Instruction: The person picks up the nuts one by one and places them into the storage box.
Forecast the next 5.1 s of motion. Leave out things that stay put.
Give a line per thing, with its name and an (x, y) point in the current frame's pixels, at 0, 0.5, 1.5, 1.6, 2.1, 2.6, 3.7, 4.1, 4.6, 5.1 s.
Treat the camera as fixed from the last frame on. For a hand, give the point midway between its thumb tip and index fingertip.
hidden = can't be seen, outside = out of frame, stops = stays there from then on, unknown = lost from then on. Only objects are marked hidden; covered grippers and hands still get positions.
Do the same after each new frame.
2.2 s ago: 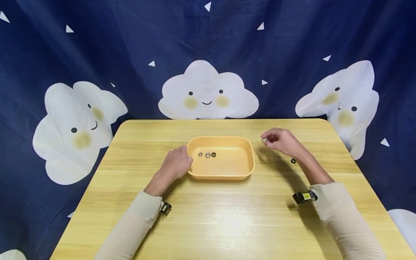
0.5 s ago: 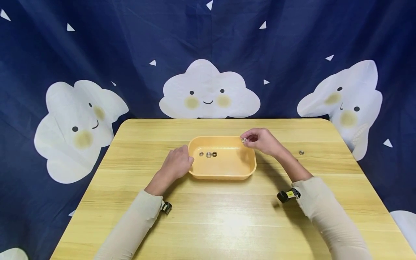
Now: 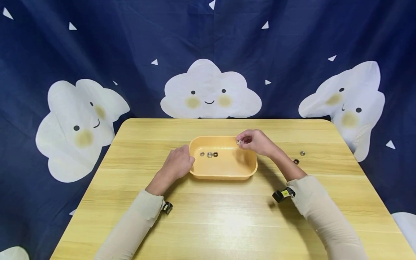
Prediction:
silver hex nut: (239, 142) (231, 147) (222, 154) stops
right hand: (238, 144) (231, 147) (222, 156) (222, 157) (221, 159) (220, 159) (230, 149) (237, 145) (246, 144) (259, 146)

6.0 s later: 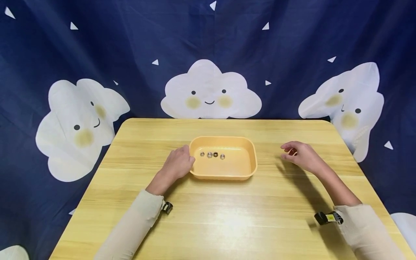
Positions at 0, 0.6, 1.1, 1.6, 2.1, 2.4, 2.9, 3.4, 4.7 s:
black hex nut: (296, 162) (296, 162) (296, 162) (295, 162) (292, 159) (288, 157) (285, 155) (281, 153) (268, 148)
right hand: (281, 153) (293, 162) (295, 164) (295, 164) (291, 162) (288, 159) (284, 156) (281, 154) (267, 150)

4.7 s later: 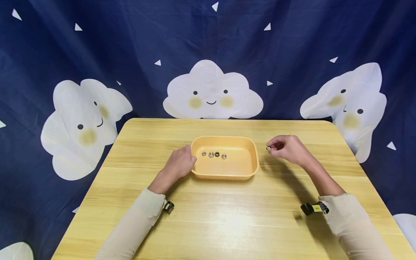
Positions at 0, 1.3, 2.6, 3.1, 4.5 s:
black hex nut: (269, 148) (249, 145) (233, 153) (230, 157) (231, 158)
right hand: (269, 150) (248, 148) (232, 154) (229, 158) (228, 161)

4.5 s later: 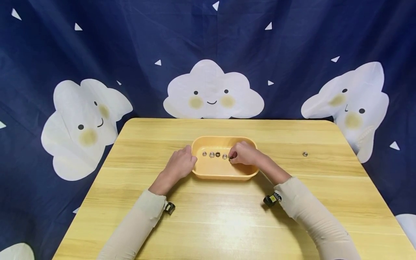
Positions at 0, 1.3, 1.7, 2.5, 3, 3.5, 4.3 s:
right hand: (229, 161) (235, 149) (246, 144) (277, 140) (291, 143) (298, 145) (301, 149)

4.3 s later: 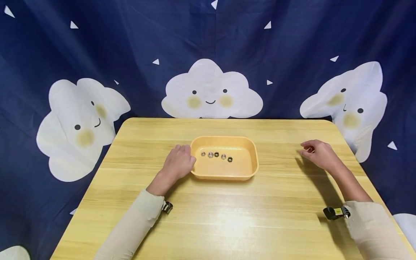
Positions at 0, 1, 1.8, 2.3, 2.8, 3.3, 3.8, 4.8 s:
silver hex nut: hidden (304, 153) hidden hidden (296, 152) (289, 150) (283, 147) (269, 146)
right hand: (300, 149) (303, 154) (303, 157) (301, 159) (296, 155) (288, 151) (281, 147) (267, 147)

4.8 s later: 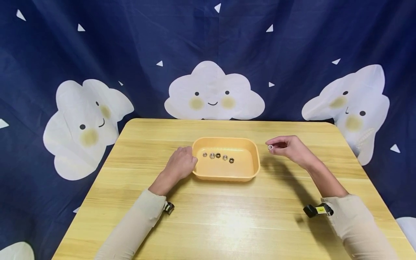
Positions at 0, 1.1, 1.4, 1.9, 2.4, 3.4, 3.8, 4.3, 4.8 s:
silver hex nut: (270, 147) (256, 145) (252, 146) (246, 147) (240, 149) (233, 155) (234, 157) hidden hidden
right hand: (268, 148) (255, 146) (251, 147) (245, 149) (238, 151) (231, 155) stops

